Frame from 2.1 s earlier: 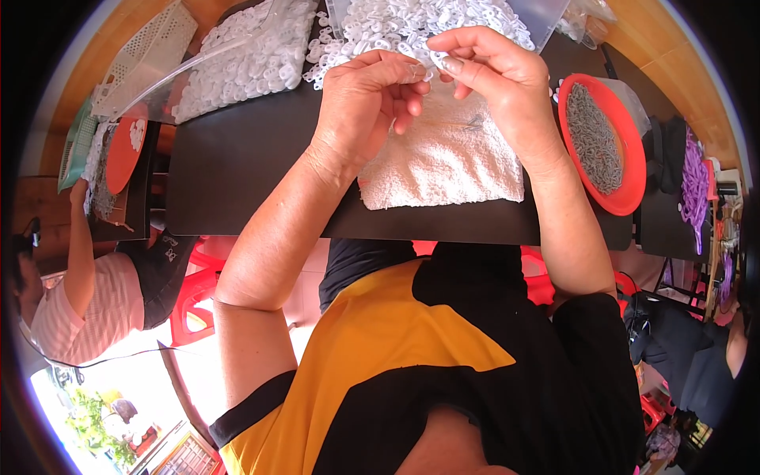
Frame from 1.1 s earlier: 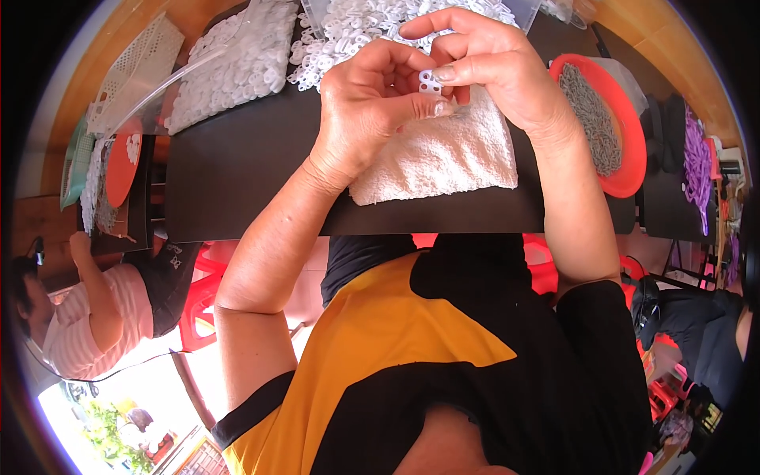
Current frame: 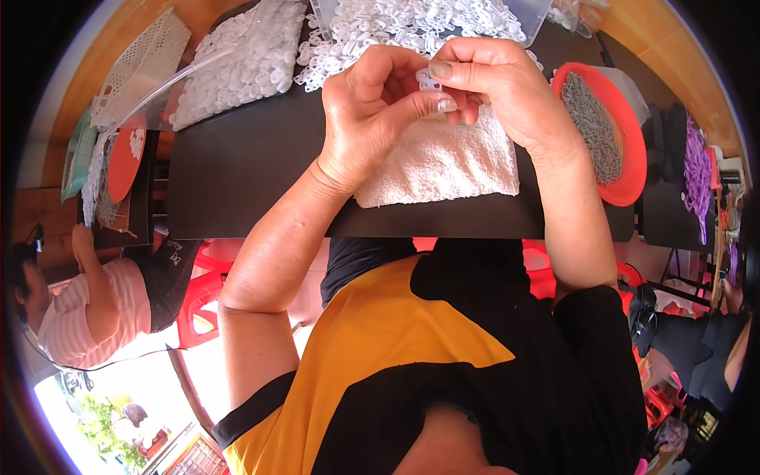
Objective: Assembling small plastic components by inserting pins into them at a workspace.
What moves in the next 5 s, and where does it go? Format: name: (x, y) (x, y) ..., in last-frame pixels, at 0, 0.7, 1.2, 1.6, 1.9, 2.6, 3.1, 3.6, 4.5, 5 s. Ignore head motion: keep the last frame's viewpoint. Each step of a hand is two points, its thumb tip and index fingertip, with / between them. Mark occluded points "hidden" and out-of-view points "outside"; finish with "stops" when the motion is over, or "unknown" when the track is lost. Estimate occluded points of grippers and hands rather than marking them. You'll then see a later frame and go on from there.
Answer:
small white plastic piece: (429, 83) (432, 92) (422, 98) (421, 95) (418, 100) (419, 65) (415, 58) (416, 63) (421, 61) (424, 64)
small white plastic cap piece: (425, 76) (429, 84) (420, 94) (419, 90) (416, 95) hidden hidden hidden hidden hidden
left hand: (445, 97)/(423, 68) (447, 105)/(422, 74) (446, 114)/(418, 86) (450, 114)/(418, 84) (445, 113)/(417, 85) (437, 87)/(412, 57) (407, 59)/(408, 67) (409, 68)/(413, 73) stops
right hand: (438, 68)/(439, 90) (442, 74)/(454, 96) (430, 83)/(439, 103) (430, 77)/(436, 97) (429, 82)/(433, 102) (436, 62)/(435, 79) (428, 57)/(424, 67) (428, 61)/(421, 67) (436, 68)/(431, 64) (442, 69)/(439, 66)

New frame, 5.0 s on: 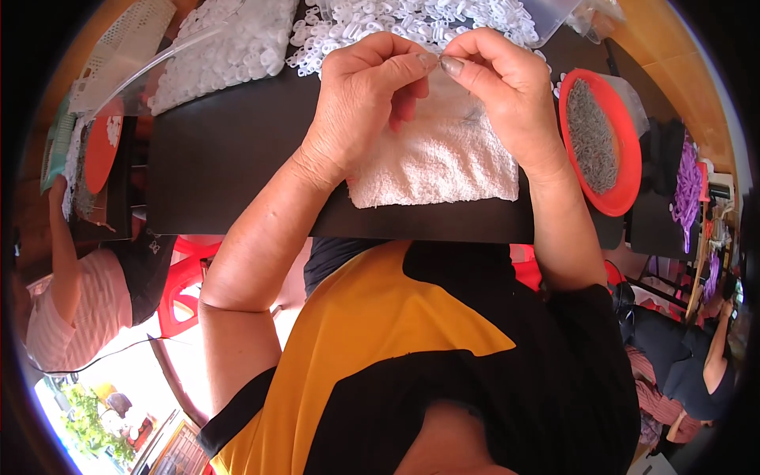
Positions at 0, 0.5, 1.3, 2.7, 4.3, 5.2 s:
small white plastic piece: (435, 57) (434, 56) (432, 53) (459, 37) (485, 62) (490, 73)
small white plastic cap piece: hidden hidden (455, 36) (478, 25) (502, 37) (487, 63)
left hand: (423, 58)/(426, 69) (407, 51)/(412, 61) (414, 47)/(414, 52) (444, 33)/(440, 36) (498, 87)/(486, 44) (503, 98)/(485, 57)
right hand: (453, 65)/(450, 61) (462, 48)/(449, 41) (471, 47)/(451, 22) (489, 37)/(475, 8) (518, 49)/(490, 35) (504, 59)/(494, 78)

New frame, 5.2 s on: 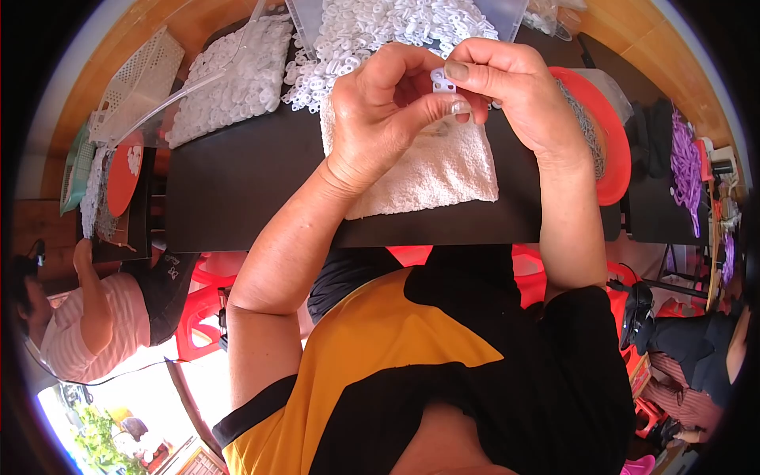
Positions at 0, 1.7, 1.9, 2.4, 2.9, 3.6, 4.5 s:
small white plastic piece: hidden hidden (394, 75) (393, 84) (401, 84) (412, 85) (405, 85)
left hand: (459, 103)/(437, 69) (271, 14)/(265, 5) (388, 71)/(387, 78) (391, 82)/(393, 88) (393, 88)/(393, 90) (403, 88)/(407, 90) (394, 84)/(401, 89)
right hand: (451, 68)/(450, 87) (417, 91)/(405, 90) (419, 90)/(413, 88) (447, 90)/(440, 88) (461, 119)/(451, 121) (426, 83)/(420, 77) (415, 81)/(411, 78)

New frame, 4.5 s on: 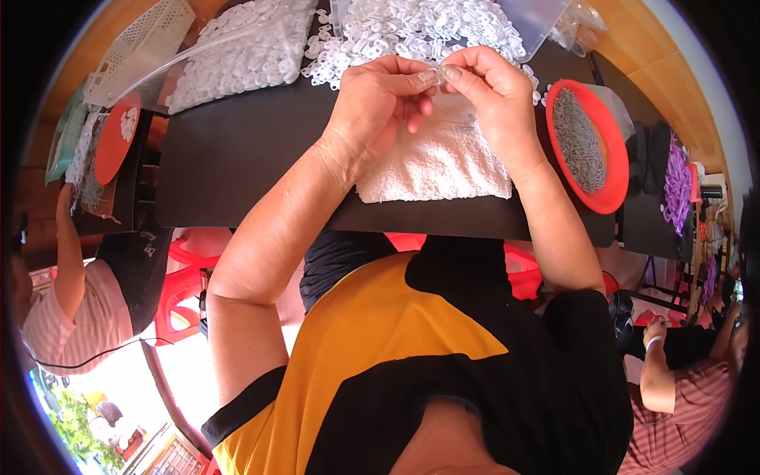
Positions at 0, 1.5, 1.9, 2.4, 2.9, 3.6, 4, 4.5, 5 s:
small white plastic piece: (437, 75) (429, 86) (431, 88) (431, 91) hidden hidden hidden hidden (428, 68)
small white plastic cap piece: hidden hidden hidden hidden hidden hidden (465, 91) (456, 77) (444, 60)
left hand: (426, 72)/(431, 79) (423, 85)/(422, 87) (425, 83)/(423, 85) (427, 87)/(424, 89) (393, 65)/(394, 65) (396, 63)/(396, 61) (403, 62)/(400, 62) (405, 66)/(404, 63) (416, 67)/(415, 66)
right hand: (448, 73)/(444, 69) (447, 91)/(439, 80) (448, 86)/(438, 80) (445, 89)/(436, 82) (454, 72)/(447, 64) (462, 78)/(456, 70) (496, 78)/(480, 69) (456, 91)/(451, 86) (450, 64)/(446, 60)

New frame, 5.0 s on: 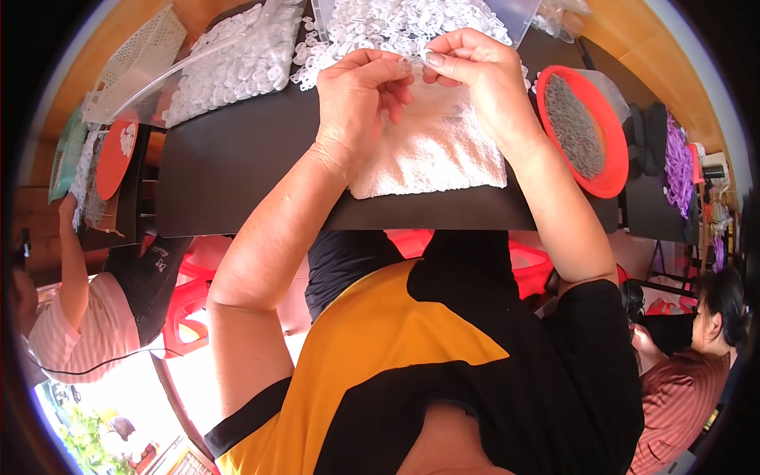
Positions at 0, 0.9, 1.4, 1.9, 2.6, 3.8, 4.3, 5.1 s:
small white plastic piece: (412, 64) (416, 68) (430, 76) (433, 82) (432, 98) hidden hidden hidden
small white plastic cap piece: (426, 55) (420, 60) (437, 61) (433, 72) (432, 93) hidden hidden hidden
small white plastic piece: hidden hidden hidden hidden hidden (404, 80) (414, 79) (435, 77)
left hand: (400, 64)/(399, 63) (419, 72)/(410, 66) (441, 94)/(426, 63) (447, 98)/(431, 68) (449, 117)/(429, 89) outside (392, 91)/(386, 85) (426, 84)/(424, 85)
right hand: (433, 59)/(430, 55) (436, 59)/(424, 53) (447, 64)/(436, 58) (446, 68)/(439, 83) (444, 84)/(444, 105) (468, 100)/(465, 99) (452, 83)/(457, 80) (447, 80)/(442, 74)

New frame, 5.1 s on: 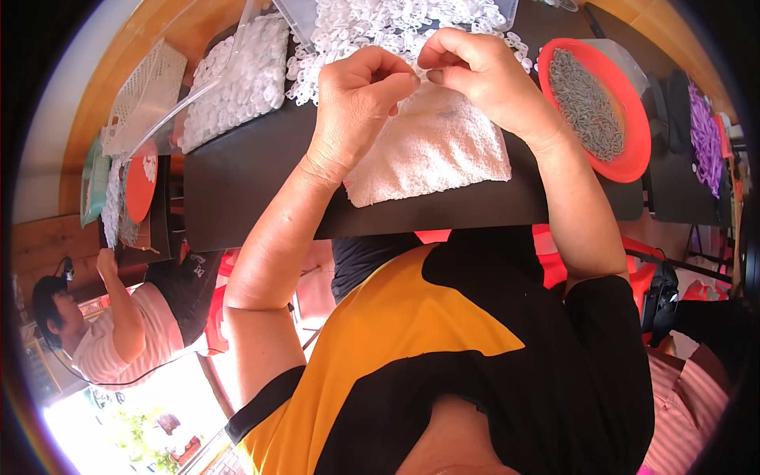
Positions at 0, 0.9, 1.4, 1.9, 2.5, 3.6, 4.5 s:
left hand: (412, 83)/(411, 84) (388, 74)/(384, 68) (388, 93)/(383, 83) (387, 80)/(384, 75) (403, 66)/(403, 66) (372, 72)/(371, 68) (402, 70)/(404, 73)
right hand: (435, 74)/(429, 69) (438, 67)/(429, 60) (430, 79)/(432, 76) (417, 87)/(416, 83) (421, 61)/(418, 59) (396, 81)/(392, 73) (434, 67)/(423, 61)

